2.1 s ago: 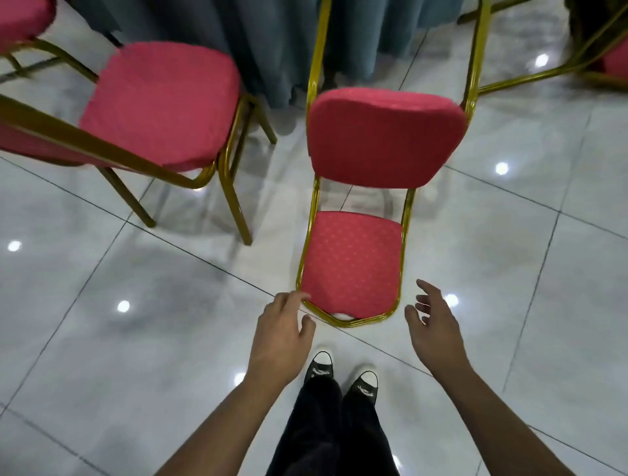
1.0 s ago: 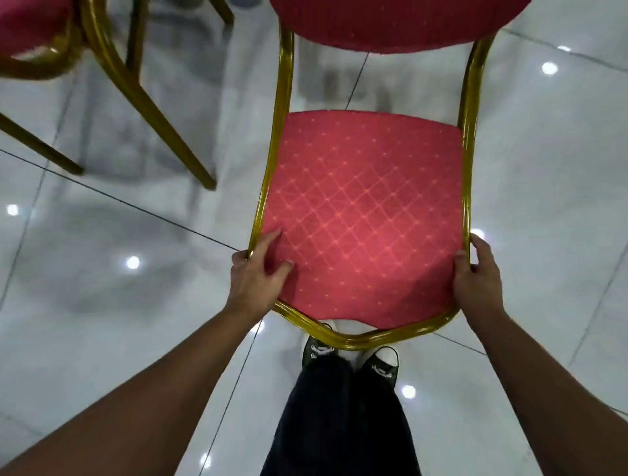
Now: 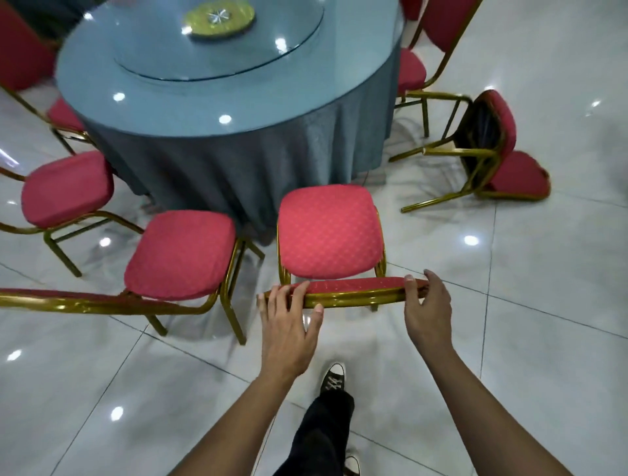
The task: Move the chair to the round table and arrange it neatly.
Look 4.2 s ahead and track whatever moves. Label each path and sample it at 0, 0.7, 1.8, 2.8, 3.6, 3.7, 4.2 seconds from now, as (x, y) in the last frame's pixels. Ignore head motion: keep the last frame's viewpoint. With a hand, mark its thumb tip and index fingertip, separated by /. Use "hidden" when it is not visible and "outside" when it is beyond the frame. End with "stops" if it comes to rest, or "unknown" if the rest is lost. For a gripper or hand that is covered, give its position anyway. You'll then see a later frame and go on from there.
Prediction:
red chair with gold frame: (334, 255) (331, 221) (337, 234) stops
left hand: (315, 296)/(306, 280) (334, 207)/(335, 217) outside outside outside outside (595, 95)/(586, 99)
right hand: (408, 275)/(420, 269) (398, 205)/(408, 201) outside outside outside outside (565, 82)/(557, 81)

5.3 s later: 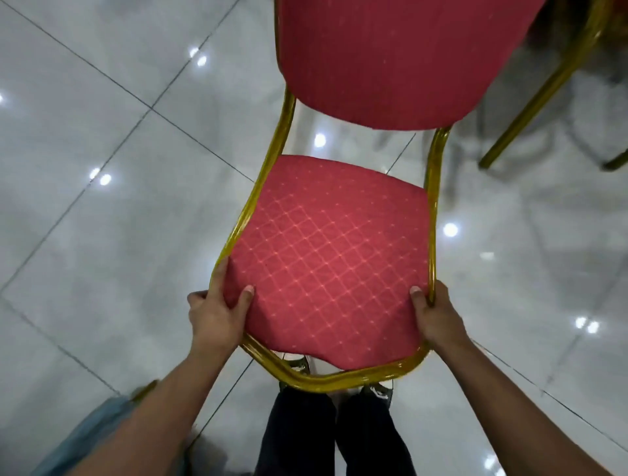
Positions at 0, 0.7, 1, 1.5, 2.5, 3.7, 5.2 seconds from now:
red chair with gold frame: (358, 167) outside outside outside outside outside outside
red chair with gold frame: (569, 59) (569, 59) (569, 59) (569, 59) (569, 59) (569, 59) outside

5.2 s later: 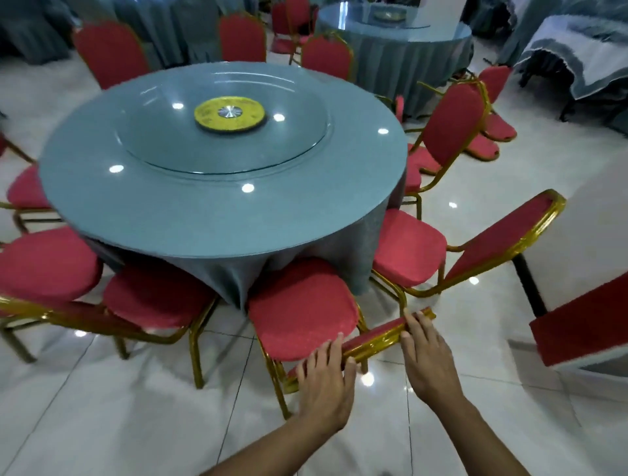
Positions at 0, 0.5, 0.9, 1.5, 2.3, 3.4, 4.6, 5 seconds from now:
red chair with gold frame: (324, 329) (325, 304) (324, 304) (323, 325) (318, 296) (316, 308) hidden hidden
left hand: (350, 354)/(339, 328) (340, 315)/(329, 296) (340, 311)/(329, 294) (298, 350)/(292, 331) (305, 309)/(293, 294) (298, 333)/(288, 318) unknown
right hand: (402, 337)/(405, 313) (392, 297)/(393, 294) (397, 270)/(400, 290) (390, 328)/(392, 338) (385, 281)/(387, 294) (382, 301)/(384, 310) unknown

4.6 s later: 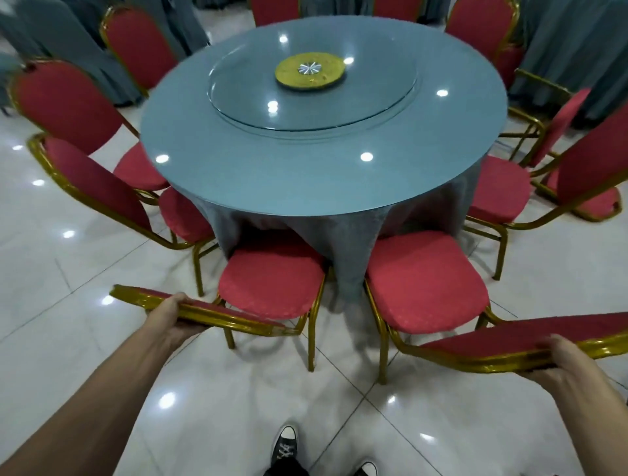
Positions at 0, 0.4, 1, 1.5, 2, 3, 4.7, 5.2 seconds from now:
red chair with gold frame: hidden hidden hidden (448, 303) (443, 273) (479, 254) (355, 335) (355, 335)
red chair with gold frame: (540, 182) (540, 182) (540, 182) (540, 182) (540, 182) (540, 182) (521, 176) (508, 176)

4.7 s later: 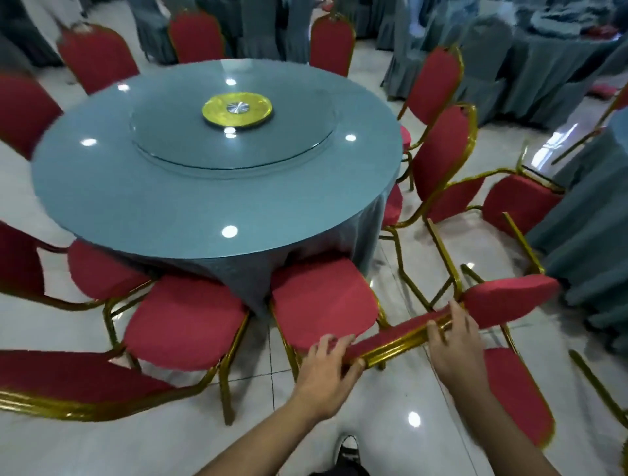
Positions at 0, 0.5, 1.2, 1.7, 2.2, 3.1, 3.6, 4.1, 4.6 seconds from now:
red chair with gold frame: (348, 319) (355, 309) (355, 292) (398, 244) stops
left hand: (364, 359)/(356, 337) (393, 332)/(379, 319) (443, 274)/(426, 273) (532, 229)/(530, 224) outside outside (619, 99)/(614, 99) (561, 67)/(557, 68) (526, 39)/(522, 40)
right hand: (432, 323)/(447, 305) (437, 292)/(439, 277) (466, 266)/(454, 247) (560, 223)/(550, 209) outside outside (627, 96)/(622, 90) (570, 64)/(564, 61) (535, 42)/(530, 39)

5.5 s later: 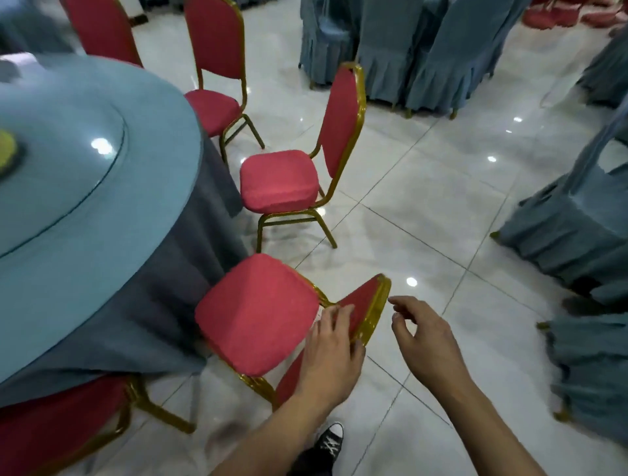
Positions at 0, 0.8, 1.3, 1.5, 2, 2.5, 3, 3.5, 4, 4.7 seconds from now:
red chair with gold frame: (289, 334) (288, 332) (278, 307) (270, 292) (236, 274) (230, 268) (231, 264) (240, 263) stops
red chair with gold frame: (306, 165) (306, 165) (306, 165) (306, 165) (306, 165) (306, 165) (306, 165) (315, 147) (313, 147) (291, 142)
left hand: (359, 334)/(352, 303) (356, 319)/(344, 302) (337, 317)/(310, 314) (324, 290)/(298, 285) (268, 257)/(242, 258) (262, 236)/(247, 243) (313, 138)/(300, 139) (353, 93)/(342, 96) (360, 77)/(347, 80) (331, 67)/(316, 75)
right hand: (396, 314)/(391, 298) (372, 285)/(356, 275) (362, 245)/(339, 236) (340, 223)/(327, 207) (307, 218)/(289, 211) (288, 187)/(275, 182) (324, 126)/(309, 115) (345, 83)/(333, 77) (351, 61)/(341, 69) (329, 58)/(314, 64)

